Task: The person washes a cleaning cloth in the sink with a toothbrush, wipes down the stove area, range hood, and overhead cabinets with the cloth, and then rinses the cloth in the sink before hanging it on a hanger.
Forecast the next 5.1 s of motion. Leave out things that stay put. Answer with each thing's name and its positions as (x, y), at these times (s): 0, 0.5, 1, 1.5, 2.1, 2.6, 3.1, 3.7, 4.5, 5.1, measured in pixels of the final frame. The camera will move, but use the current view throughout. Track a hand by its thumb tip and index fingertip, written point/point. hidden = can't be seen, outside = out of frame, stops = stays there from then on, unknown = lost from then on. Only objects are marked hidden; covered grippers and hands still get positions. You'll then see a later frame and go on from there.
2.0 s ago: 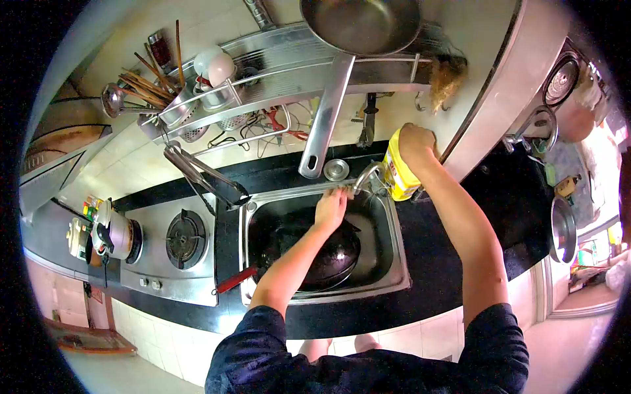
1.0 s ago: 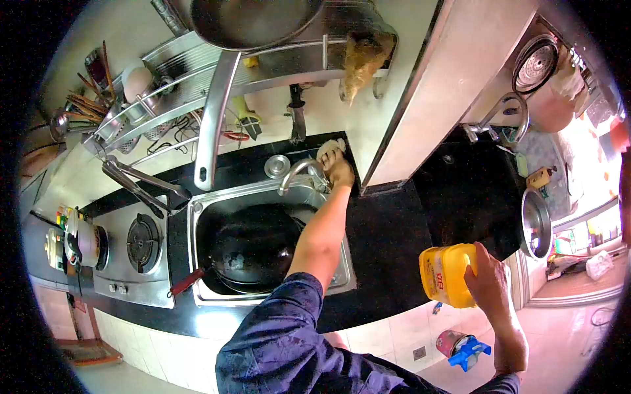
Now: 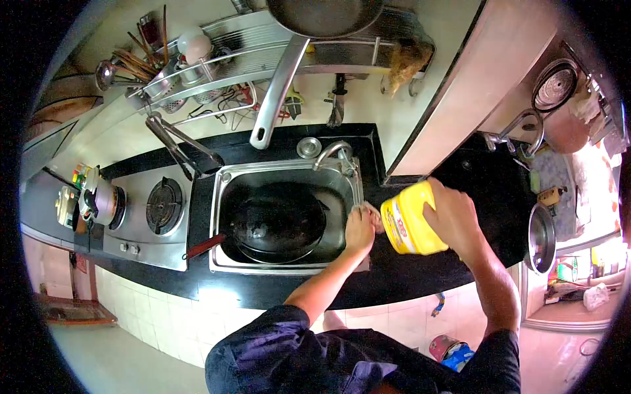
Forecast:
yellow detergent jug: (414, 220) (377, 154) (369, 139) (378, 157) stops
beige knitted cleaning cloth: (372, 216) (370, 213) (368, 211) (401, 214) (361, 259) (417, 202) (478, 229) (494, 209) (494, 173) (478, 188)
left hand: (370, 221)/(366, 208) (372, 237)/(370, 223) (376, 228)/(378, 212) (404, 222)/(409, 215) (358, 274)/(358, 266) (431, 212)/(429, 208) (477, 226)/(477, 222) (494, 205)/(487, 204) (498, 172)/(490, 174) (484, 186)/(480, 188)
right hand: (431, 203)/(436, 189) (390, 123)/(392, 122) (374, 109)/(377, 109) (441, 228)/(443, 221) (436, 331)/(433, 330) (476, 325)/(474, 322) (495, 286)/(493, 283) (511, 165)/(516, 166) (504, 146)/(508, 147) (479, 180)/(470, 184)

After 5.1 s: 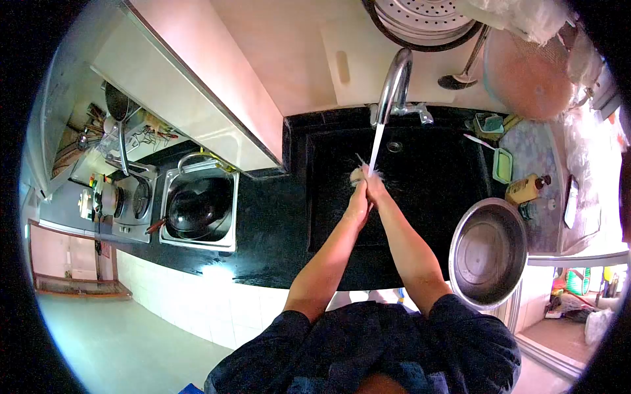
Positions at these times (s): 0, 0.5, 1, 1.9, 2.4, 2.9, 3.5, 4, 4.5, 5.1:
beige knitted cleaning cloth: (362, 176) (362, 169) (357, 181) (345, 214) (364, 199) (350, 209) (362, 205) (345, 206) (362, 204) (368, 182)
left hand: (360, 175)/(370, 177) (362, 168)/(373, 168) (357, 180)/(357, 177) (361, 239)/(360, 219) (350, 234)/(350, 218) (345, 189)/(358, 195) (360, 230)/(354, 215) (357, 240)/(352, 220) (361, 225)/(354, 217) (361, 181)/(373, 178)
right hand: (362, 167)/(354, 172) (366, 181)/(364, 170) (353, 177)/(354, 176) (358, 208)/(361, 206) (359, 194)/(364, 196) (350, 193)/(348, 197) (368, 197)/(375, 194) (350, 212)/(352, 210) (369, 189)/(375, 195) (368, 177)/(365, 173)

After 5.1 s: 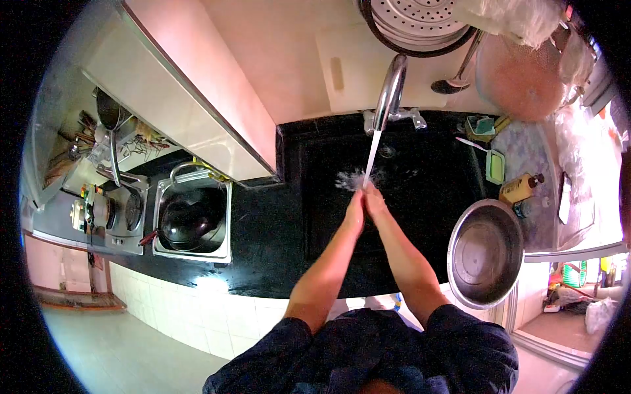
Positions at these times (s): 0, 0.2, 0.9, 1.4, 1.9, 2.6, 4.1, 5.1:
beige knitted cleaning cloth: (363, 188) (349, 186) (357, 185) (362, 196) (363, 179) (358, 185) (375, 198) (372, 191)
left hand: (356, 187)/(369, 184) (345, 179)/(356, 179) (358, 182)/(362, 179) (359, 182)/(368, 190) (363, 171)/(369, 172) (361, 176)/(363, 173) (374, 180)/(379, 187) (365, 175)/(374, 186)
right hand: (363, 183)/(360, 179) (349, 196)/(353, 184) (357, 179)/(361, 173) (363, 181)/(361, 181) (361, 180)/(364, 170) (350, 181)/(354, 171) (382, 198)/(376, 179) (376, 190)/(376, 181)

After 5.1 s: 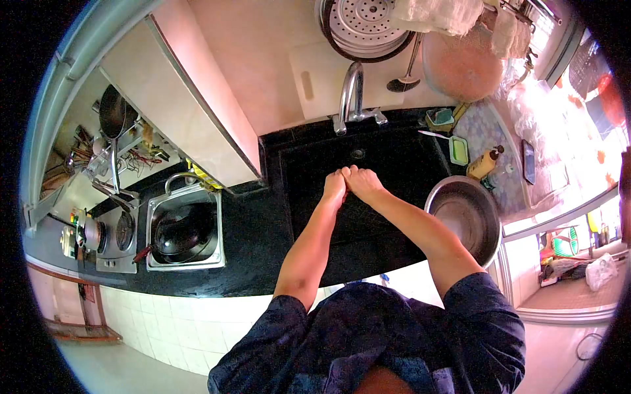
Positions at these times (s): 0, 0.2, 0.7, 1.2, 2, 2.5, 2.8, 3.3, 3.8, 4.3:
beige knitted cleaning cloth: (346, 180) (343, 181) (334, 180) (340, 179) (330, 176) (337, 201) (390, 180) (513, 260) (548, 349) hidden
left hand: (339, 168)/(348, 177) (337, 168)/(339, 176) (329, 159)/(333, 174) (334, 173)/(341, 181) (322, 177)/(326, 176) (325, 174)/(325, 171) (367, 155)/(365, 153) (510, 234)/(514, 231) (564, 325)/(563, 324) unknown
right hand: (350, 178)/(349, 171) (350, 185)/(349, 175) (330, 189)/(334, 193) (335, 173)/(340, 185) (339, 177)/(341, 180) (364, 172)/(363, 167) (404, 179)/(410, 183) (523, 287)/(519, 292) (549, 368)/(549, 366) unknown

